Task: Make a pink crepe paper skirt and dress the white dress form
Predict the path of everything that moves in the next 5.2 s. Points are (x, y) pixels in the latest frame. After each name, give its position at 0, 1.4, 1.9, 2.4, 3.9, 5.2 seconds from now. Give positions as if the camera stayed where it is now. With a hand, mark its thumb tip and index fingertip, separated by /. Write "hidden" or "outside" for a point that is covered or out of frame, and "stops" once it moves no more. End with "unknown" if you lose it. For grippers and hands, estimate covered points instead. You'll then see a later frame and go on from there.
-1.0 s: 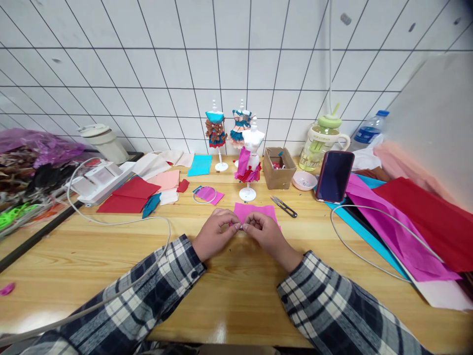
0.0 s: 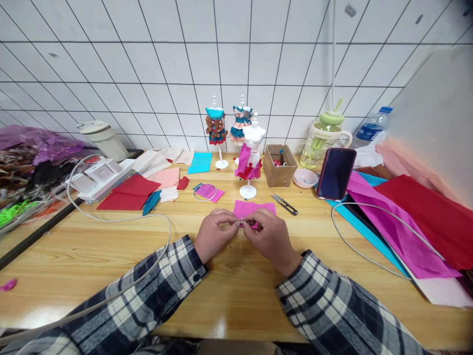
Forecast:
right hand: (245, 222)/(242, 222) (242, 223)/(242, 224) (243, 224)/(244, 225) (244, 220)/(243, 224) (247, 224)/(249, 226) (247, 222)/(252, 226)

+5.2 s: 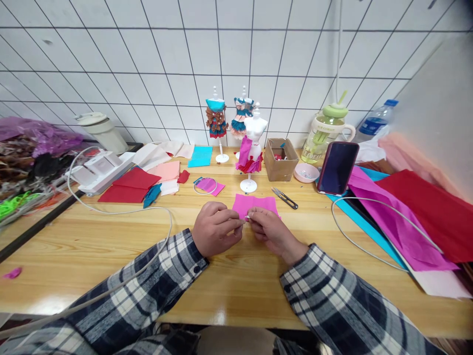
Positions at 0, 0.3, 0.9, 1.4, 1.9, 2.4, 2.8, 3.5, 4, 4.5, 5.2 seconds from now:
pink crepe paper rectangle: (255, 204) (255, 204) (255, 204) (255, 204) (253, 205) (248, 209) (255, 208) (250, 210) (251, 213) (252, 211) (260, 208)
short white tape strip: (245, 220) (244, 221) (232, 202) (232, 201) (233, 204) (233, 207) hidden hidden hidden hidden hidden
left hand: (239, 224)/(244, 224) (239, 221)/(245, 222) (228, 204)/(236, 203) (227, 203)/(233, 204) (232, 206)/(235, 211) (234, 210)/(235, 205) (237, 219)/(236, 213) (238, 223)/(236, 219) (238, 224)/(234, 218) (235, 221)/(240, 212) (239, 223)/(238, 206)
right hand: (247, 214)/(252, 218) (257, 202)/(262, 207) (287, 146)/(280, 145) (243, 198)/(240, 195) (236, 206)/(237, 207) (248, 199)/(243, 198) (245, 208)/(244, 186) (242, 209)/(241, 189) (244, 207)/(243, 189) (243, 211)/(243, 188) (246, 220)/(226, 202)

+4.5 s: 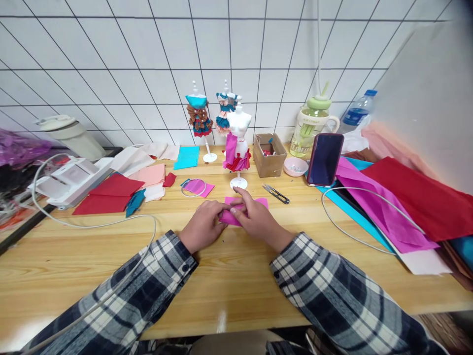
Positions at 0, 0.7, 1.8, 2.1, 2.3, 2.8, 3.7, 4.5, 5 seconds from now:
pink crepe paper rectangle: (242, 211) (248, 209) (231, 212) (231, 212) (231, 213) (233, 213) (237, 212) stops
left hand: (226, 223)/(231, 214) (231, 225)/(229, 208) (207, 240)/(223, 235) (208, 236)/(221, 233) (208, 236)/(221, 233) (209, 236)/(221, 232) (221, 239)/(224, 234) (222, 228)/(224, 226) (221, 227)/(223, 225)
right hand: (233, 212)/(232, 189) (237, 221)/(214, 204) (239, 234)/(228, 234) (239, 237)/(225, 231) (238, 235)/(225, 228) (237, 236)/(225, 230) (238, 236)/(228, 225) (233, 229)/(229, 222) (230, 227)/(229, 227)

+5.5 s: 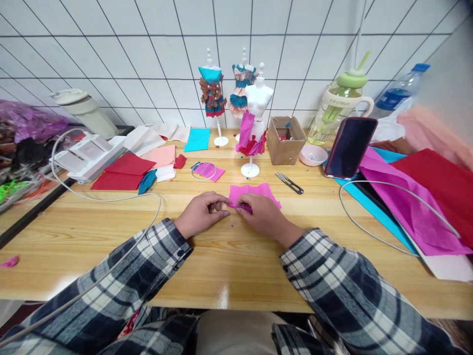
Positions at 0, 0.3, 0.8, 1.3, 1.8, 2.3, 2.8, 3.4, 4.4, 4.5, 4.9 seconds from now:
pink crepe paper rectangle: (253, 195) (251, 195) (253, 195) (249, 197) (252, 195) (252, 196) (252, 202) (249, 199) (240, 204) (241, 204) (248, 201)
thin white tape roll: (203, 172) (203, 172) (203, 172) (203, 172) (203, 172) (203, 172) (203, 172) (201, 170) (218, 176) (223, 179) (234, 192)
left hand: (230, 212)/(231, 204) (230, 210)/(228, 194) (229, 212)/(230, 204) (228, 206)/(225, 207) (239, 224)/(238, 195) (249, 241)/(245, 209) (249, 248)/(245, 210) (198, 178)/(199, 178) (221, 187)/(221, 184) (228, 195)/(228, 192) (241, 209)/(245, 203)
right hand: (239, 209)/(239, 210) (241, 208)/(241, 210) (245, 214)/(242, 210) (247, 206)/(250, 208) (247, 206)/(250, 207) (252, 206)/(255, 206) (267, 214)/(265, 207) (265, 201)/(261, 197) (248, 201)/(244, 192) stops

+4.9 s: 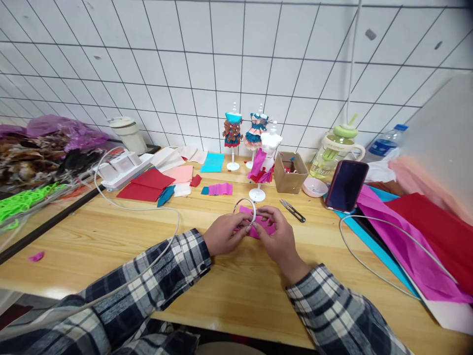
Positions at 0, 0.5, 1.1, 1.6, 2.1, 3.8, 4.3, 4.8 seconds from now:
thin white tape roll: (245, 213) (243, 212) (249, 215) (212, 189) stops
short white tape strip: hidden hidden hidden (258, 213) (253, 222) (247, 214) stops
left hand: (250, 229)/(254, 224) (248, 226)/(251, 221) (244, 217)/(245, 222) (220, 195)/(222, 191) (252, 222)/(249, 224) (245, 218)/(246, 219) stops
right hand: (255, 222)/(255, 212) (256, 222)/(258, 214) (255, 224)/(248, 225) (262, 215)/(260, 216) (255, 221)/(255, 223) unknown

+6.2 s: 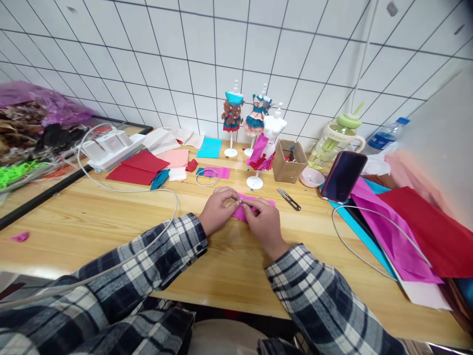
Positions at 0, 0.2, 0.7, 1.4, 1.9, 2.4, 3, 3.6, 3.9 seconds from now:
short white tape strip: (240, 201) (240, 203) (241, 206) (246, 205) (245, 207) (246, 217) (246, 215) stops
left hand: (240, 202)/(240, 205) (239, 204)/(240, 206) (240, 208)/(237, 211) (243, 207)/(242, 209) (245, 215)/(244, 217) (242, 218)/(246, 219) (245, 216)/(246, 218) stops
right hand: (245, 207)/(240, 202) (244, 208)/(240, 204) (243, 209)/(240, 208) (247, 205)/(244, 207) (251, 204)/(248, 205) (302, 151)/(301, 151) (298, 156)/(298, 157) (255, 208)/(252, 200) (246, 217)/(245, 211)

